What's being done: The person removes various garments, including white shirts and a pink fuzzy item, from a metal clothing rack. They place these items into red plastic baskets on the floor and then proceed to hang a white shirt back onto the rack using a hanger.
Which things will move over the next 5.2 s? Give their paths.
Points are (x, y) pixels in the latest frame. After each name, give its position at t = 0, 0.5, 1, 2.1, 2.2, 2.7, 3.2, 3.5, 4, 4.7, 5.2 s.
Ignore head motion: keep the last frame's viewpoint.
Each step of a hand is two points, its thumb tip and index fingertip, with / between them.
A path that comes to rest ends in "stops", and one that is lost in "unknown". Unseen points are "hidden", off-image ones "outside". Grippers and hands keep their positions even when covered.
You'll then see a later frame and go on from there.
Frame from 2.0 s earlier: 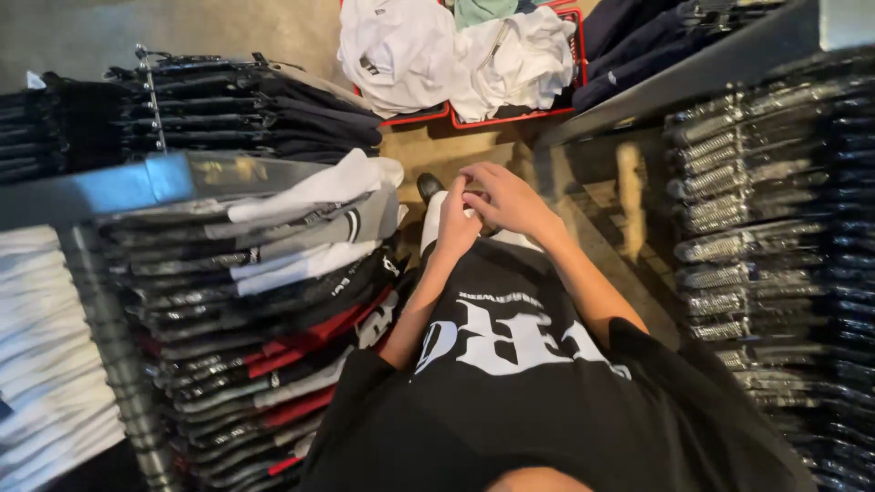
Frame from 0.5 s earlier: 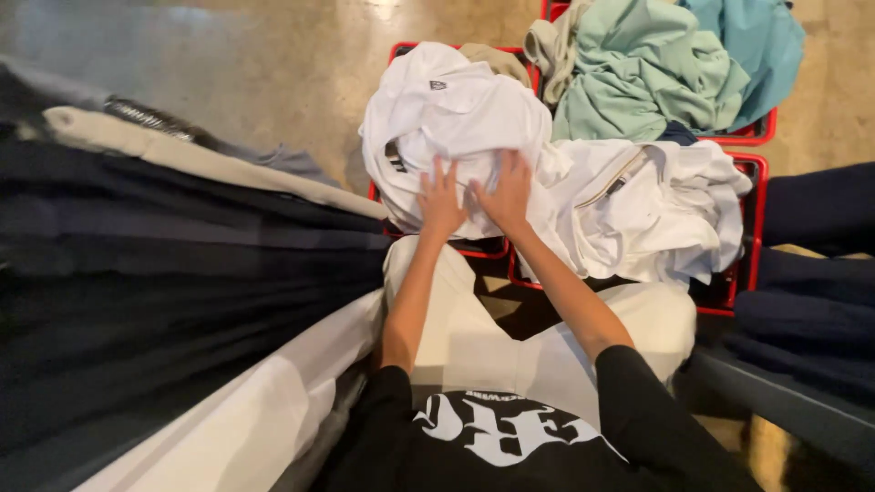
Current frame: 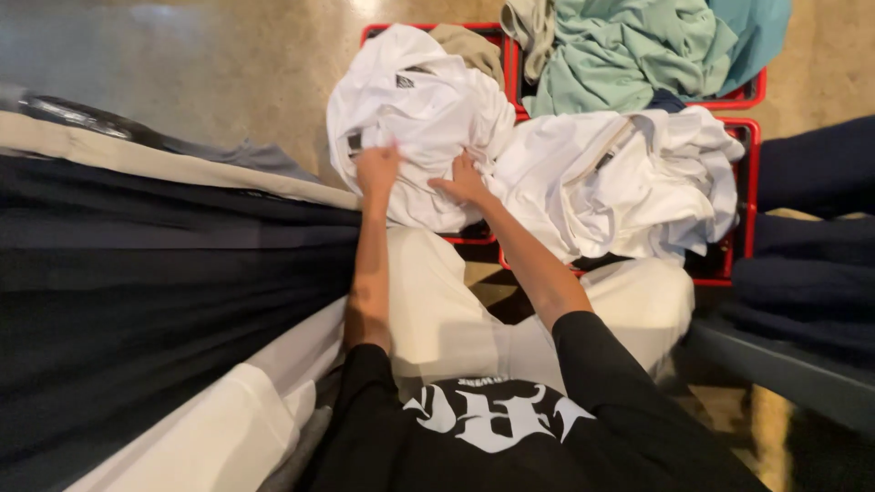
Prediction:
red plastic basket of clothes: (432, 145) (435, 141) (405, 162) (635, 139) outside hidden hidden hidden hidden hidden hidden
white polo shirt: (417, 126) (424, 127) (392, 152) hidden hidden hidden hidden hidden hidden hidden hidden
left hand: (399, 145)/(398, 156) (374, 147)/(336, 151) (345, 171)/(326, 172) outside unknown
right hand: (435, 182)/(462, 157) (453, 148)/(505, 120) (450, 153)/(496, 115) outside unknown

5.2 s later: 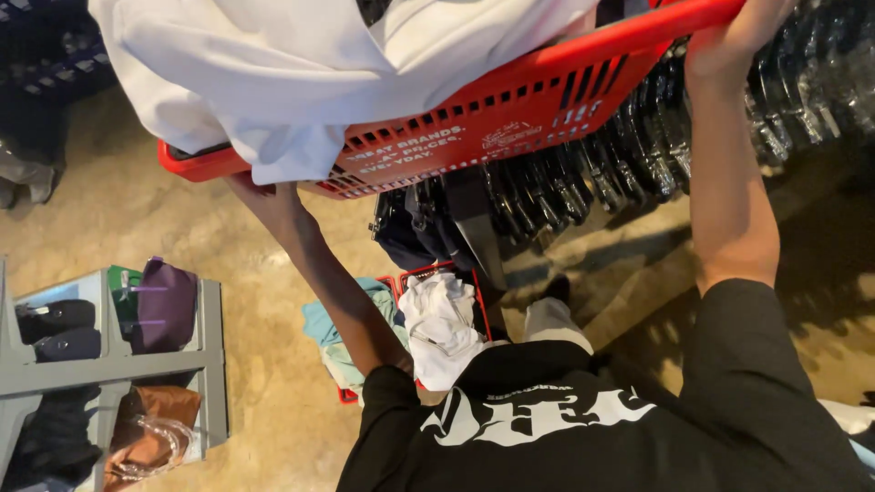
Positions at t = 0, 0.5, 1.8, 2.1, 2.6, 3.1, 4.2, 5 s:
red plastic basket of clothes: (458, 116) (470, 144) (441, 167) (441, 167) (441, 167) (441, 167) (441, 167) hidden
white polo shirt: (342, 61) (351, 93) (336, 87) outside outside (711, 127) outside outside
left hand: (284, 147)/(222, 136) (292, 172)/(211, 157) (373, 184)/(365, 186) outside (576, 122)/(534, 38) outside outside outside

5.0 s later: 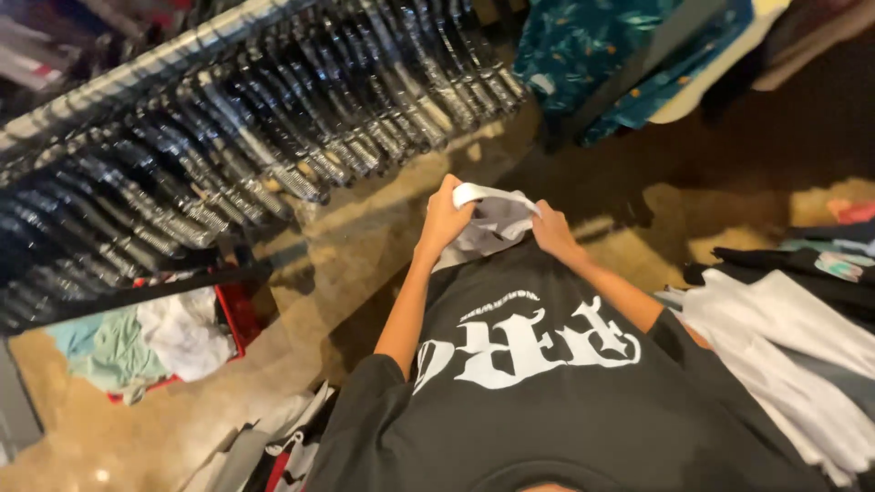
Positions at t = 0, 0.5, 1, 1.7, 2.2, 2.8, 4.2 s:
white polo shirt: (489, 221) (499, 186) (565, 152) (552, 179) (550, 187) (603, 201) (696, 203)
black clothes hanger: (489, 41) (481, 40) (745, 49) (691, 172) (728, 168) (833, 205) outside
left hand: (469, 197)/(461, 190) (497, 173)/(483, 164) (527, 115)/(519, 109) (735, 190)/(709, 129) (588, 174)/(537, 145) (539, 160)/(517, 130) (605, 175)/(562, 142)
right hand: (538, 208)/(538, 207) (467, 24)/(473, 18) (774, 76)/(777, 94) (628, 177)/(612, 152) (676, 147)/(641, 121) (766, 198)/(813, 140) (805, 190)/(802, 168)

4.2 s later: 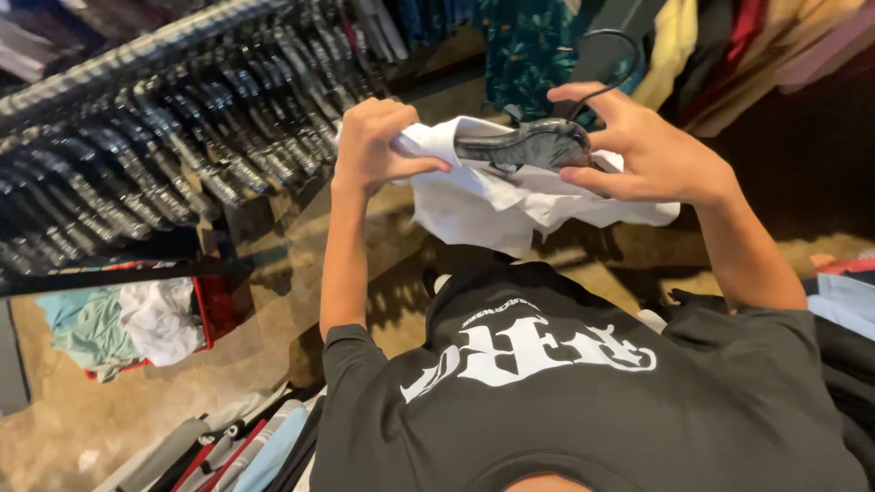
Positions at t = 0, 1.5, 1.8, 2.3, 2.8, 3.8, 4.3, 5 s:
white polo shirt: (492, 191) (547, 83) (525, 74) (504, 70) (504, 77) (507, 80) (515, 70) (543, 67)
black clothes hanger: (547, 145) outside outside stops
left hand: (449, 167)/(408, 133) (485, 23)/(484, 17) (471, 5)/outside outside outside outside outside outside
right hand: (561, 181)/(563, 161) outside outside outside outside outside outside outside

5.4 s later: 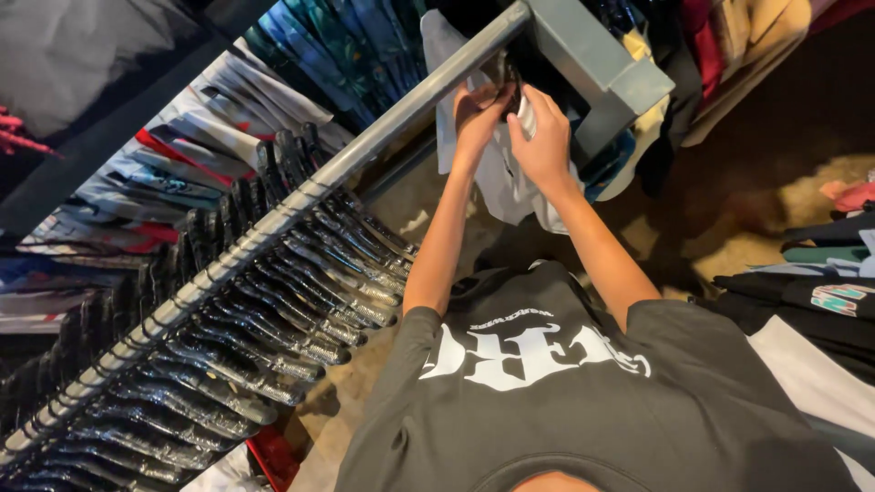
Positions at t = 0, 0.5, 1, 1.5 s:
white polo shirt: (503, 157) (507, 135) stops
left hand: (509, 91)/(479, 65) (507, 167)/(492, 149) (474, 337)/(461, 321) outside
right hand: (513, 114)/(525, 86) (538, 190)/(533, 181) (472, 338)/(468, 334) outside

